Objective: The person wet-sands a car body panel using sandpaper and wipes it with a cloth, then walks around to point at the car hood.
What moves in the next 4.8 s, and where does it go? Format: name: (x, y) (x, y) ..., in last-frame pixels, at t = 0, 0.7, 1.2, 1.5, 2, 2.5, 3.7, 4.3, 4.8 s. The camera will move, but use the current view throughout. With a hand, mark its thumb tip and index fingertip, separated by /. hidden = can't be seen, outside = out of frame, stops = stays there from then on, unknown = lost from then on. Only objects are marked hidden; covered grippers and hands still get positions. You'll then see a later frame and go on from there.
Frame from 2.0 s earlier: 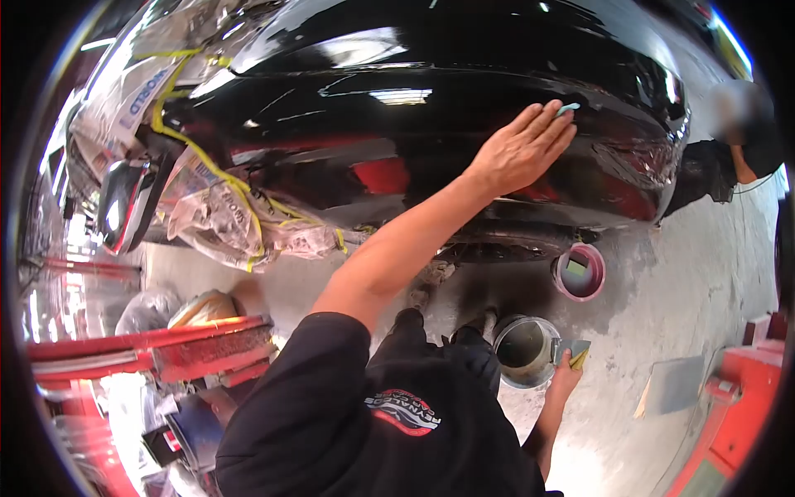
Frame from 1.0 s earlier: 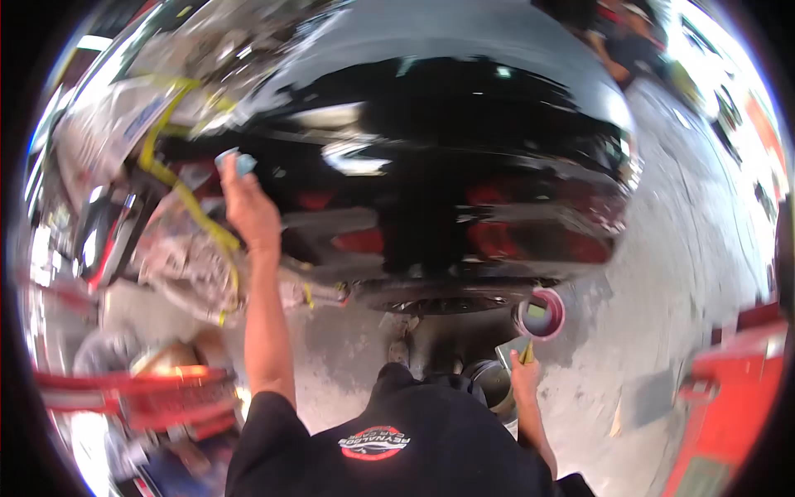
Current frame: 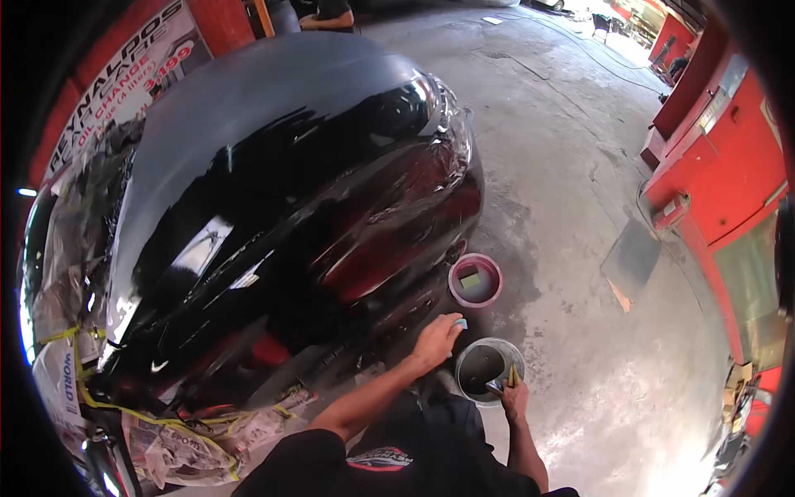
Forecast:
light blue cloth: (460, 324) (511, 369) hidden hidden hidden hidden hidden hidden hidden
gray sandpaper with yellow sanding block: (506, 379) (532, 377) hidden hidden hidden hidden hidden hidden hidden
left hand: (459, 330)/(459, 317) (430, 379)/(429, 373) (457, 436)/(451, 434) (494, 429)/(488, 430) (586, 251)/(582, 253) (589, 218)/(584, 219) (584, 52)/(586, 54) (534, 29)/(534, 29) (494, 20)/(494, 21)
right hand: (505, 379)/(509, 377) (529, 383)/(533, 379) (596, 381)/(598, 372) (634, 326)/(631, 316) (654, 354)/(657, 360) (649, 225)/(649, 226) (566, 96)/(567, 98) (528, 74)/(529, 75) (500, 74)/(502, 74)

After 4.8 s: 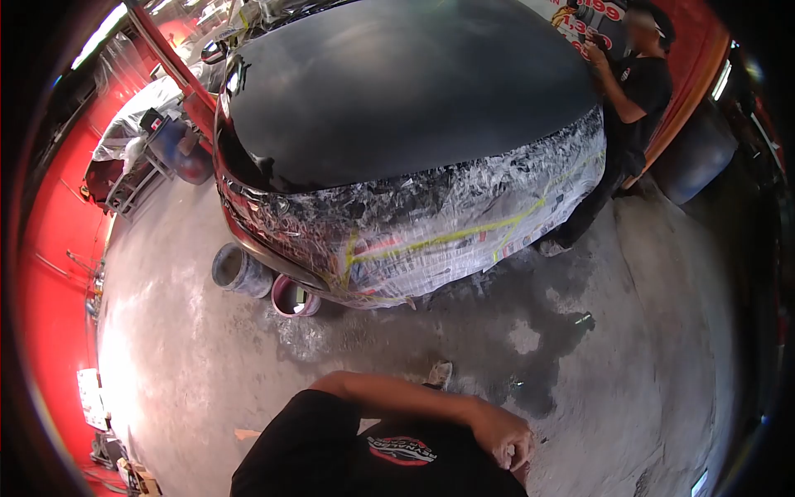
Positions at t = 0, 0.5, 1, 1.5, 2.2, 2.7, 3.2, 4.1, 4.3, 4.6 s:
left hand: (501, 468)/(504, 468) (572, 367)/(570, 368) (614, 299)/(615, 297) (594, 226)/(595, 221) (459, 59)/(459, 45) (429, 32)/(433, 24) (504, 109)/(506, 112) (479, 323)/(473, 322) (487, 298)/(480, 297) (497, 280)/(490, 278)
right hand: (508, 459)/(509, 463) (540, 398)/(542, 398) (577, 342)/(578, 343) (574, 341)/(575, 344) (588, 324)/(590, 329) (574, 313)/(575, 319) (565, 307)/(567, 311) (590, 280)/(592, 282) (589, 276)/(590, 277) (592, 267)/(592, 268)

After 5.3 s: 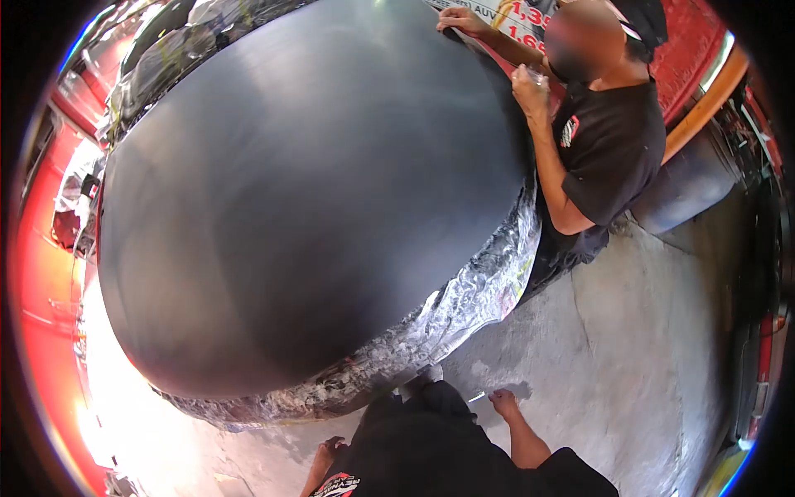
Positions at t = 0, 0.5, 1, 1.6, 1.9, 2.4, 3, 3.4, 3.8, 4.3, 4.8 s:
left hand: (346, 445)/(344, 438) (346, 444)/(344, 436) (356, 447)/(355, 442) (363, 457)/(364, 456) (363, 461)/(364, 461) (344, 461)/(346, 461) (314, 462)/(316, 461) (319, 460)/(321, 459) (320, 467)/(319, 463) (305, 459)/(308, 457) (246, 440)/(253, 433)
right hand: (488, 395)/(493, 393) (489, 404)/(495, 400) (495, 390)/(499, 391) (501, 396)/(499, 389) (494, 390)/(494, 390) (471, 401)/(476, 405) (443, 426)/(447, 424) (426, 439)/(436, 432) (423, 442)/(430, 426) (434, 426)/(435, 418) (446, 404)/(453, 395)

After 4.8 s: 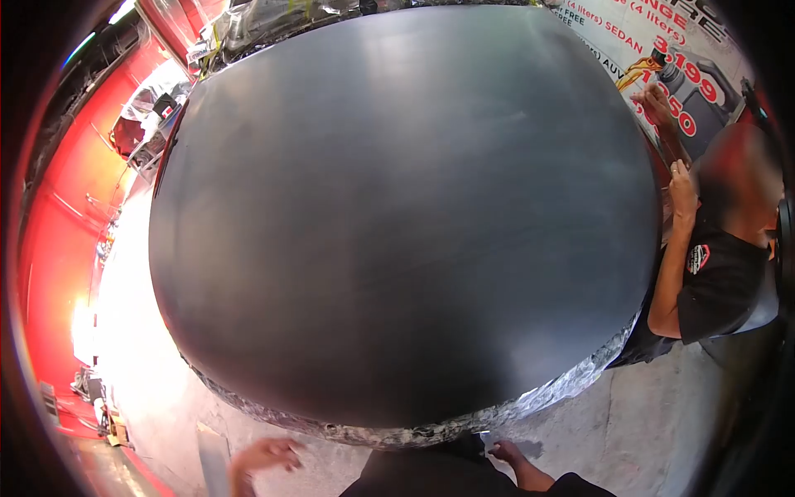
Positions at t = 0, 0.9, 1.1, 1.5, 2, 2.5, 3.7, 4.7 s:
left hand: (297, 460)/(303, 452) (449, 215)/(472, 192) (465, 209)/(487, 172) (472, 154)/(461, 148) outside (309, 467)/(306, 463) outside outside
right hand: (485, 452)/(492, 445) (488, 450)/(492, 445) (486, 443)/(489, 439) (496, 456)/(497, 451) (485, 450)/(490, 447) (459, 485)/(465, 479) outside outside

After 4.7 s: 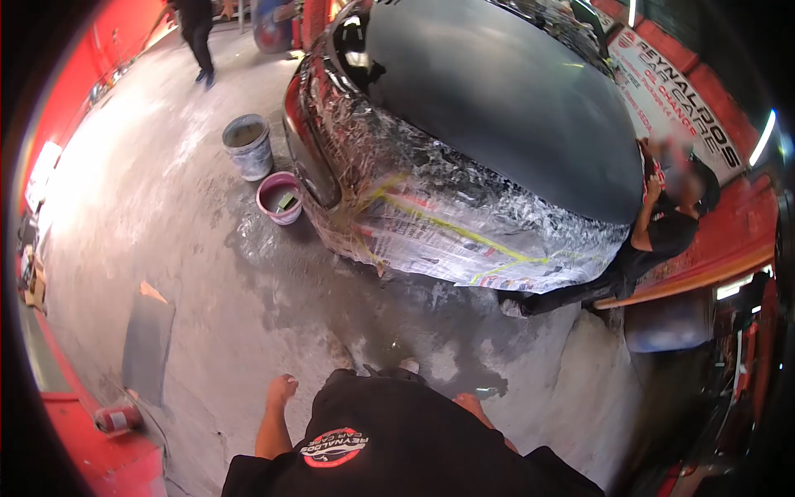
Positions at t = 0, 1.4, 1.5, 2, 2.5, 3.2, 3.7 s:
left hand: (296, 382)/(292, 381) (272, 373)/(271, 371) (269, 374)/(268, 372) (278, 380)/(278, 380) (249, 306)/(249, 309) (205, 252)/(206, 258) (204, 211)/(203, 212)
right hand: (451, 400)/(455, 401) (428, 382)/(430, 381) (424, 376)/(428, 378) (406, 365)/(409, 363) (375, 320)/(372, 318) (323, 299)/(326, 299) (268, 311)/(280, 314)

